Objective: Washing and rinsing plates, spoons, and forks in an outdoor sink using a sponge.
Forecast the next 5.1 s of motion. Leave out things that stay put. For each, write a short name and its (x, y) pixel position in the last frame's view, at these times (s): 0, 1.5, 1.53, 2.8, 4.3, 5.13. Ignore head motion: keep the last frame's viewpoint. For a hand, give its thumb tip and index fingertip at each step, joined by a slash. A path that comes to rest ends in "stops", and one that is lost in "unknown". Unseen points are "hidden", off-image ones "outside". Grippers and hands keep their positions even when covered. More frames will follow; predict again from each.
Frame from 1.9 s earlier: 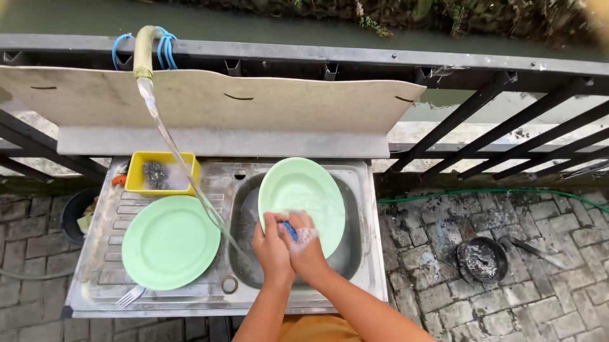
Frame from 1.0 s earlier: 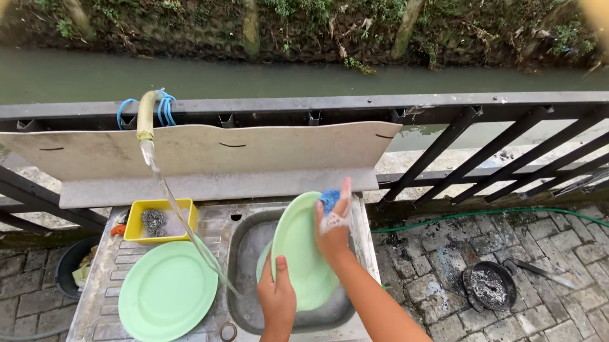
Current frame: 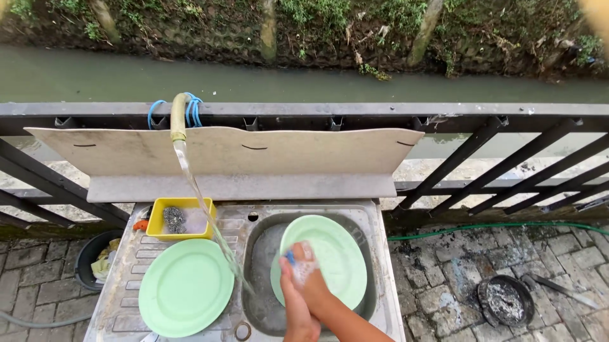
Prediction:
light green deep plate: (320, 263) (322, 253) (322, 253) (305, 243) (311, 225) (308, 253)
blue sponge: (291, 257) (299, 239) (292, 246) (273, 256) hidden (354, 234)
left hand: (284, 267)/(297, 256) (270, 261)/(283, 253) (268, 260)/(281, 254) (259, 238)/(272, 232) (318, 252)/(308, 228) (279, 255)/(286, 248)
right hand: (283, 267)/(289, 259) (282, 244)/(284, 236) (281, 247)/(284, 242) (270, 263)/(268, 237) (315, 233)/(310, 215) (346, 241)/(353, 221)

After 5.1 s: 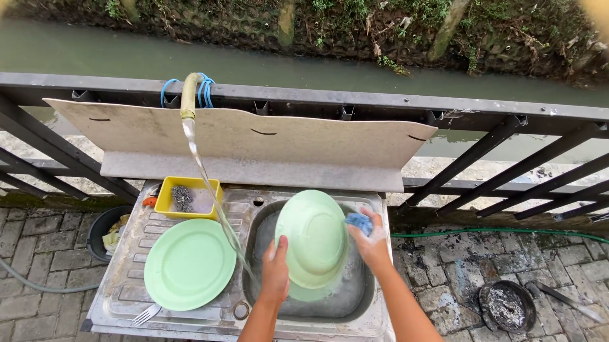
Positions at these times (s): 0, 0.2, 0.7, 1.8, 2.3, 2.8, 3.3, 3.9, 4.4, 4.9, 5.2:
light green deep plate: (312, 238) (322, 241) (327, 255) (321, 238) (302, 221) (297, 229) (305, 234) (303, 235) (320, 247) (330, 237) (335, 248)
blue sponge: (359, 223) (315, 228) (304, 225) (288, 232) (339, 254) (309, 257) (331, 258) (350, 207) (308, 211) (354, 228) (360, 206)
left hand: (284, 238)/(291, 232) (289, 236)/(301, 232) (295, 250)/(306, 249) (277, 228)/(298, 225) (251, 234)/(265, 225) (255, 226)/(273, 224) (264, 231)/(282, 230) (261, 230)/(277, 228) (287, 235)/(300, 244) (319, 261)/(317, 258) (327, 290)/(328, 285)
right hand: (350, 230)/(359, 211) (314, 236)/(312, 219) (288, 216)/(298, 219) (283, 235)/(285, 220) (321, 252)/(329, 248) (298, 256)/(305, 242) (321, 250)/(322, 239) (342, 201)/(337, 192) (297, 212)/(298, 205) (364, 205)/(350, 206) (363, 214)/(360, 216)

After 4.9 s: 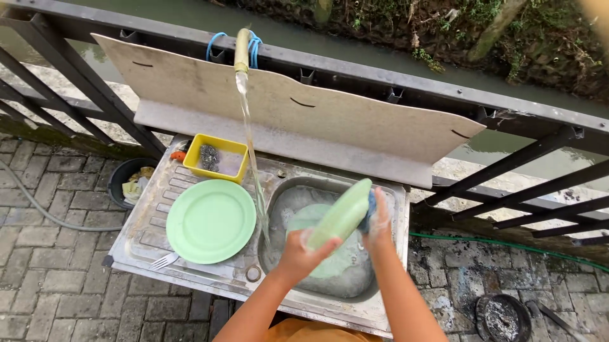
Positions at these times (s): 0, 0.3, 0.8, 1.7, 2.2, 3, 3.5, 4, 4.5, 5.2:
light green deep plate: (338, 219) (340, 230) (283, 162) (196, 215) stops
blue sponge: (368, 211) (375, 191) (335, 153) (325, 182) (372, 222) (384, 236) (389, 239) (382, 221) (361, 207) (348, 198)
bunch of metal spoons and forks: hidden hidden hidden hidden hidden hidden (342, 226) (330, 239) (337, 223) (324, 227)
left hand: (333, 236)/(330, 234) (335, 265)/(337, 261) (306, 249)/(300, 236) (296, 239)/(283, 234) (313, 233)/(306, 225) (319, 228)/(302, 229) (324, 202)/(329, 209) (332, 230)/(334, 235) (346, 227)/(347, 227) (335, 224)/(335, 233)
right hand: (382, 189)/(367, 189) (376, 200)/(373, 202) (314, 165)/(323, 147) (313, 189)/(318, 178) (365, 216)/(363, 213) (378, 224)/(377, 224) (386, 229)/(382, 226) (378, 222)/(383, 207) (345, 210)/(345, 209) (332, 201)/(332, 206)

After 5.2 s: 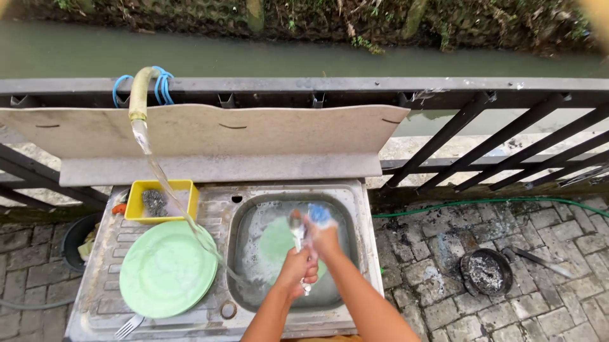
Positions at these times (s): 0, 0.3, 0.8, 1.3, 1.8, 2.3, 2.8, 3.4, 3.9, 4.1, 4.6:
blue sponge: (319, 214) (332, 205) (323, 225) (315, 234) (316, 229) (310, 245) (328, 209) (321, 221) (324, 219) (323, 231) (325, 218)
bunch of metal spoons and forks: (301, 249) (306, 245) (298, 237) (303, 221) (297, 215) (308, 212) (310, 242) (299, 244) (306, 242) (309, 239) (304, 223)
left hand: (311, 244)/(312, 253) (312, 244)/(315, 257) (308, 236)/(314, 246) (307, 220)/(311, 227) (309, 215)/(314, 216) (301, 211)/(316, 214) (312, 232)/(317, 241) (307, 240)/(309, 247) (312, 237)/(315, 246) (313, 234)/(317, 241) (309, 218)/(314, 221)
right hand: (304, 221)/(305, 225) (325, 190)/(322, 202) (328, 201)/(324, 211) (310, 221)/(312, 225) (315, 241)/(316, 238) (308, 253)/(311, 241) (315, 207)/(320, 196) (321, 206)/(319, 217) (321, 202)/(320, 206) (317, 212)/(316, 200) (314, 226)/(313, 225)

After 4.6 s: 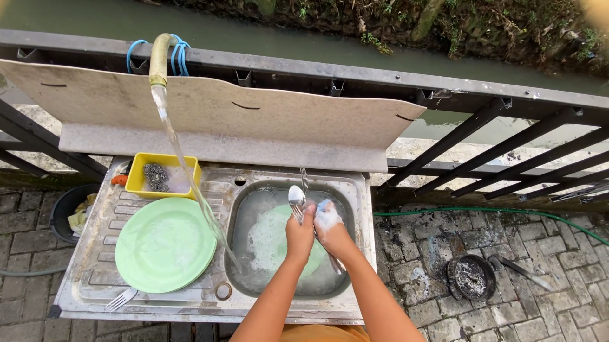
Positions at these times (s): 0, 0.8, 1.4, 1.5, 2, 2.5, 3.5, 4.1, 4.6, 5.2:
bunch of metal spoons and forks: (304, 211) (294, 215) (303, 231) (307, 234) (310, 229) (307, 216) (297, 235) (308, 230) (308, 235) (310, 236)
left hand: (310, 207)/(313, 210) (299, 207)/(305, 216) (315, 233)/(316, 238) (318, 236)/(319, 241) (301, 243)/(299, 237) (309, 226)/(310, 235) (301, 212)/(312, 229) (316, 231)/(322, 232) (319, 221)/(320, 230) (317, 235)/(318, 244)
right hand: (313, 216)/(312, 214) (314, 212)/(317, 211) (308, 190)/(311, 195) (320, 178)/(321, 187) (312, 201)/(315, 195) (308, 213)/(305, 201) (324, 211)/(323, 204) (327, 198)/(323, 194) (321, 200)/(322, 207) (319, 192)/(321, 201)

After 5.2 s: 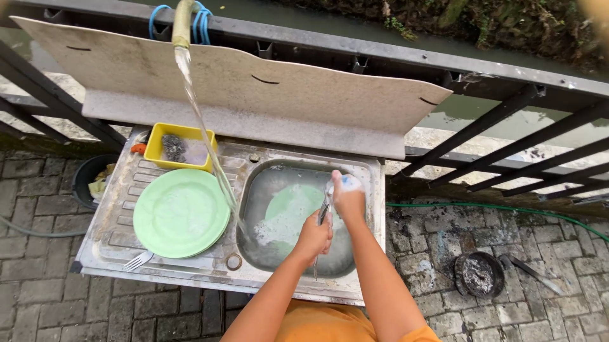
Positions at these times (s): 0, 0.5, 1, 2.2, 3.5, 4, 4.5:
blue sponge: (344, 183) (340, 205) (336, 213) (305, 170) (272, 147) (312, 200) (297, 198)
bunch of metal spoons and forks: (323, 217) (199, 207) (182, 202) (187, 213) stops
light green plate: (297, 219) (297, 219) (297, 219) (295, 216) (302, 200) (326, 185) (306, 187)
left hand: (329, 216)/(329, 225) (211, 216)/(212, 215) (191, 207)/(174, 210) (277, 219)/(274, 211) (276, 200)/(280, 201) (304, 191)/(305, 186) (272, 190)/(281, 190)
right hand: (334, 174)/(336, 184) (338, 187)/(338, 190) (330, 196)/(331, 197) (309, 167)/(300, 162) (283, 137)/(281, 131) (309, 210)/(314, 192) (293, 210)/(293, 185)

